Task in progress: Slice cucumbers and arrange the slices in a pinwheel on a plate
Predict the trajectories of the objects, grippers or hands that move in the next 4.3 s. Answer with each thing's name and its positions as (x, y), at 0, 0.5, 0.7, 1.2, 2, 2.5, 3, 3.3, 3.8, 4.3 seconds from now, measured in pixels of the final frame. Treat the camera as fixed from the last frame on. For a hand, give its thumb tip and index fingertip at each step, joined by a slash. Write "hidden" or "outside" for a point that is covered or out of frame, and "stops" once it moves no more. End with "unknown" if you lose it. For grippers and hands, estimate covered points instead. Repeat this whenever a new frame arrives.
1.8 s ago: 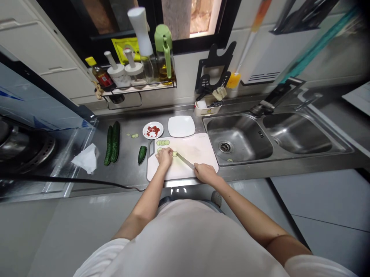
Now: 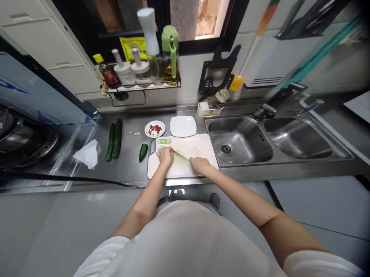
kitchen knife: (184, 158) (185, 157) (185, 156) (185, 156) (196, 155) stops
thin cucumber slice: (175, 154) (176, 153) (176, 153) (175, 153) (177, 152) (178, 153) (161, 156) (161, 156) hidden hidden
left hand: (172, 151)/(173, 152) (172, 151)/(173, 152) (171, 151)/(173, 152) (172, 151)/(173, 152) (175, 152)/(175, 151) (175, 154)/(175, 155) (159, 157)/(159, 155) (158, 157)/(159, 156) (167, 143)/(166, 139) (167, 143)/(168, 141)
right hand: (194, 163)/(191, 162) (195, 159)/(194, 160) (195, 158)/(194, 159) (194, 157)/(194, 157) (201, 163)/(201, 162) stops

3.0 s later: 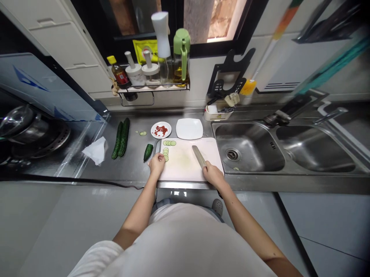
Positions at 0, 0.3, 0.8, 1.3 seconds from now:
left hand: (163, 158)/(164, 156) (162, 158)/(163, 158) (172, 145)/(171, 141) (172, 145)/(173, 143)

